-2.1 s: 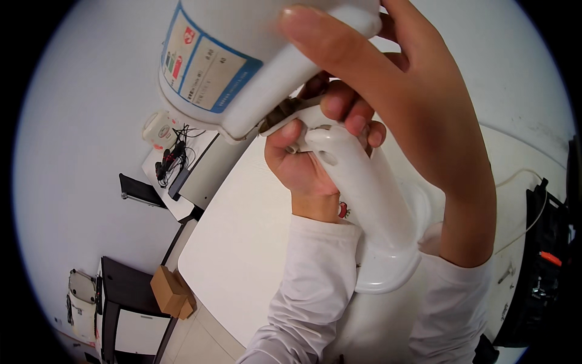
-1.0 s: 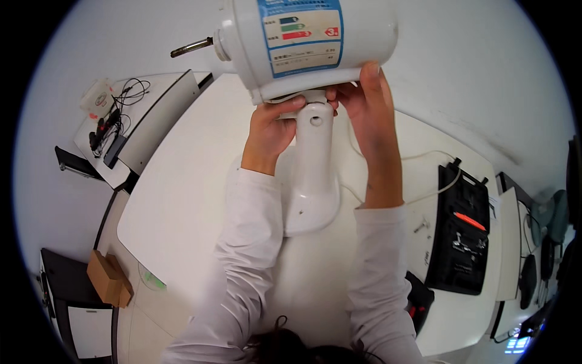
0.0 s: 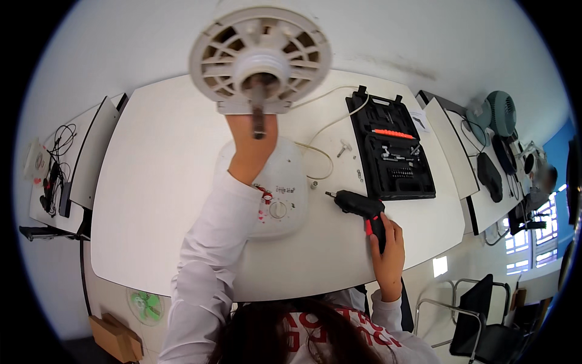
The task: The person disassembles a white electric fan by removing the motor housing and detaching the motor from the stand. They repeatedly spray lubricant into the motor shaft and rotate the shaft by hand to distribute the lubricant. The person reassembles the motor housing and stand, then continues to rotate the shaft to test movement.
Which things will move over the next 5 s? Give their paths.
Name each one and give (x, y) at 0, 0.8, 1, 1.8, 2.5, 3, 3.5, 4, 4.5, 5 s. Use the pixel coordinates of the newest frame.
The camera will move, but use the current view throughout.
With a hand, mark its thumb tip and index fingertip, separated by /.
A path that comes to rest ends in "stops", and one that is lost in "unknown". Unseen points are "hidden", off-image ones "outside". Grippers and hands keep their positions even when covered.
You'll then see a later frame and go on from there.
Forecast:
white fan motor head with shaft: (261, 56) (291, 47) (299, 49) (292, 41) (289, 32) stops
white fan stand with cartoon base: (276, 187) (290, 178) (292, 174) (275, 167) stops
black and red cordless screwdriver: (366, 210) (374, 206) (401, 213) (401, 213) hidden hidden hidden hidden hidden hidden
left hand: (265, 96)/(258, 77) (291, 95)/(292, 83) (299, 95)/(297, 81) (281, 97)/(232, 30) (293, 72)/(241, 13) (302, 74)/(241, 12) (282, 65)/(246, 13) (257, 48)/(249, 13) (256, 44)/(249, 13) (250, 36)/(246, 13)
right hand: (375, 237)/(387, 215) (376, 219)/(380, 199) (341, 196)/(338, 179) (346, 114)/(352, 84) (317, 77)/(321, 60) (320, 73)/(321, 63) (306, 84)/(316, 70) (306, 89)/(308, 60) (292, 108)/(313, 81) (304, 108)/(309, 82)

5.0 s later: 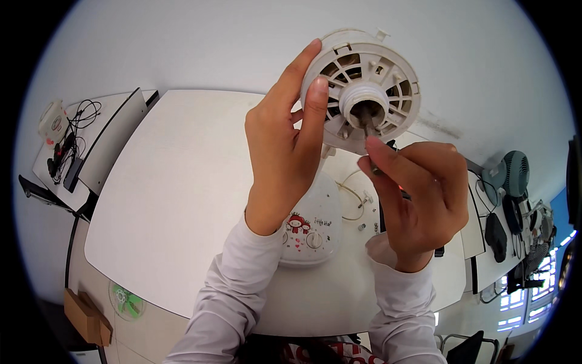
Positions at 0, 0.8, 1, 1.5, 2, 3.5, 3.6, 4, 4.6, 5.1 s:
right hand: (359, 168)/(376, 149) (351, 159)/(374, 151) (350, 159)/(379, 154) (357, 158)/(381, 154) (372, 161)/(361, 149) (348, 163)/(382, 126) (348, 164)/(379, 129) (343, 168)/(388, 127) (354, 163)/(384, 156) (353, 169)/(378, 158)

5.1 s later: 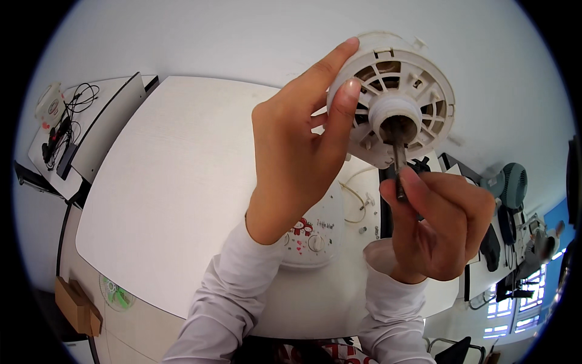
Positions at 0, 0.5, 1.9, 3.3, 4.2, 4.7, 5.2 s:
left hand: (355, 82)/(351, 51) (361, 107)/(358, 40) (392, 130)/(396, 57) (395, 204)/(344, 29) (425, 217)/(345, 37) (430, 205)/(346, 37) (413, 230)/(347, 36)
right hand: (375, 180)/(407, 173) (390, 181)/(404, 148) (394, 173)/(405, 155) (398, 195)/(436, 98) (427, 201)/(433, 98) (421, 200)/(434, 99) (427, 213)/(434, 102)

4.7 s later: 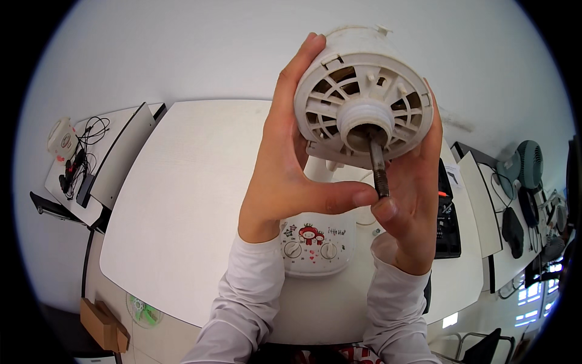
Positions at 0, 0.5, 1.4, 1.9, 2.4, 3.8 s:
white fan motor head with shaft: (363, 96) (364, 97) (367, 99) (372, 102) (357, 125) (356, 105)
left hand: (396, 208)/(314, 47) (383, 235)/(313, 46) (378, 201)/(318, 44) (433, 235)/(316, 39) (321, 157)/(297, 71) (349, 174)/(343, 124)
right hand: (391, 203)/(418, 89) (397, 216)/(419, 92) (401, 198)/(418, 94) (403, 206)/(416, 89) (402, 150)/(392, 79) (351, 176)/(379, 105)

